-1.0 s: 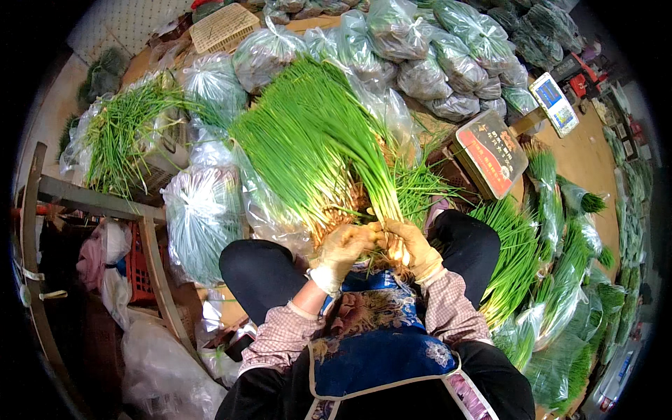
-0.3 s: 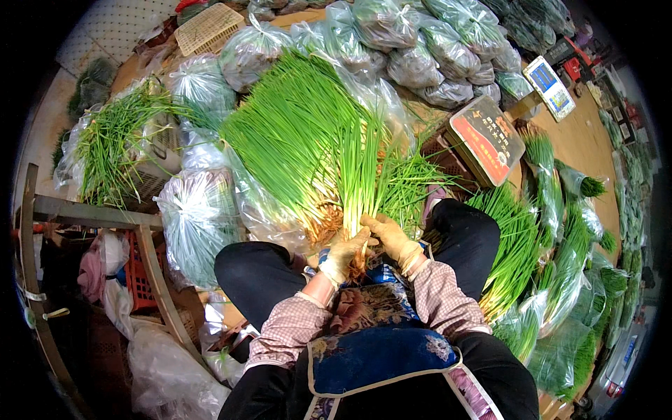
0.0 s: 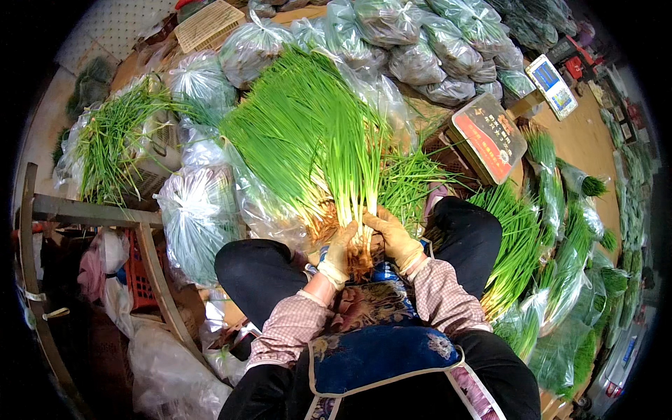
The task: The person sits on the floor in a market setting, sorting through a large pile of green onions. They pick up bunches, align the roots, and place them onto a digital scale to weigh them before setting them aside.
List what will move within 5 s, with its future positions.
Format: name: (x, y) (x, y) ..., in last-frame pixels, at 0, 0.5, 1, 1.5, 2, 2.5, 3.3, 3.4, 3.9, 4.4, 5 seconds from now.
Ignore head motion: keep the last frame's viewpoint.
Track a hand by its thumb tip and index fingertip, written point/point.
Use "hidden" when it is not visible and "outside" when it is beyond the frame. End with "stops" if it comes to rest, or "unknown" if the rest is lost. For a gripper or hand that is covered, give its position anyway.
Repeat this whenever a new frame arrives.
bunch of green onions: (353, 185) (346, 184) (347, 186) (347, 187) (344, 188) (345, 188) (362, 170) (368, 170) (351, 189) (342, 196) (345, 202)
left hand: (357, 223)/(366, 220) (366, 231)/(371, 226) (361, 229)/(366, 225) (362, 231)/(365, 226) (365, 235)/(362, 225) (364, 236)/(362, 226) (362, 216)/(366, 213) (367, 214)/(369, 212) (352, 236)/(359, 232) (345, 242)/(353, 238) (348, 245)/(354, 241)
right hand: (367, 217)/(362, 213) (365, 201)/(373, 204) (369, 215)/(373, 216) (368, 221)/(374, 218) (427, 177)/(421, 180) (362, 210)/(369, 211) (440, 198)/(432, 203) (470, 196)/(459, 199) (390, 206)/(388, 202) (404, 169)/(399, 175) (392, 187)/(395, 190)

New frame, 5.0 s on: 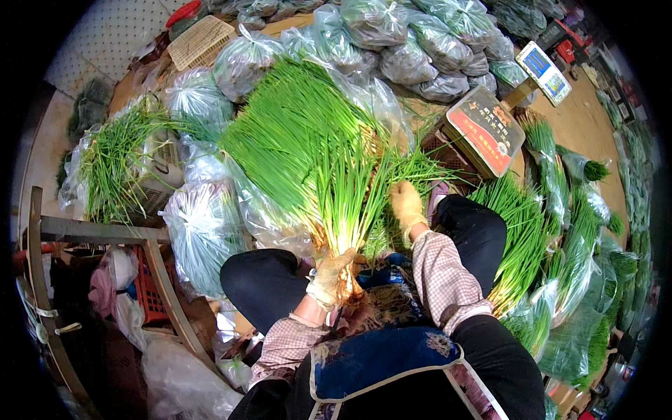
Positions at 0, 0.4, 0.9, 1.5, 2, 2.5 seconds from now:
bunch of green onions: (344, 208) (349, 207) (348, 205) (349, 203) (350, 197) (363, 198)
left hand: (350, 250)/(357, 245) (345, 240)/(362, 243) (345, 238)/(363, 241) (342, 236)/(361, 238) (355, 243)/(356, 234) (366, 243)/(370, 238)
right hand: (391, 189)/(395, 192) (365, 189)/(361, 188) (343, 194)/(348, 198) (415, 195)/(415, 194) (357, 217)/(371, 212) (368, 228)/(372, 224)

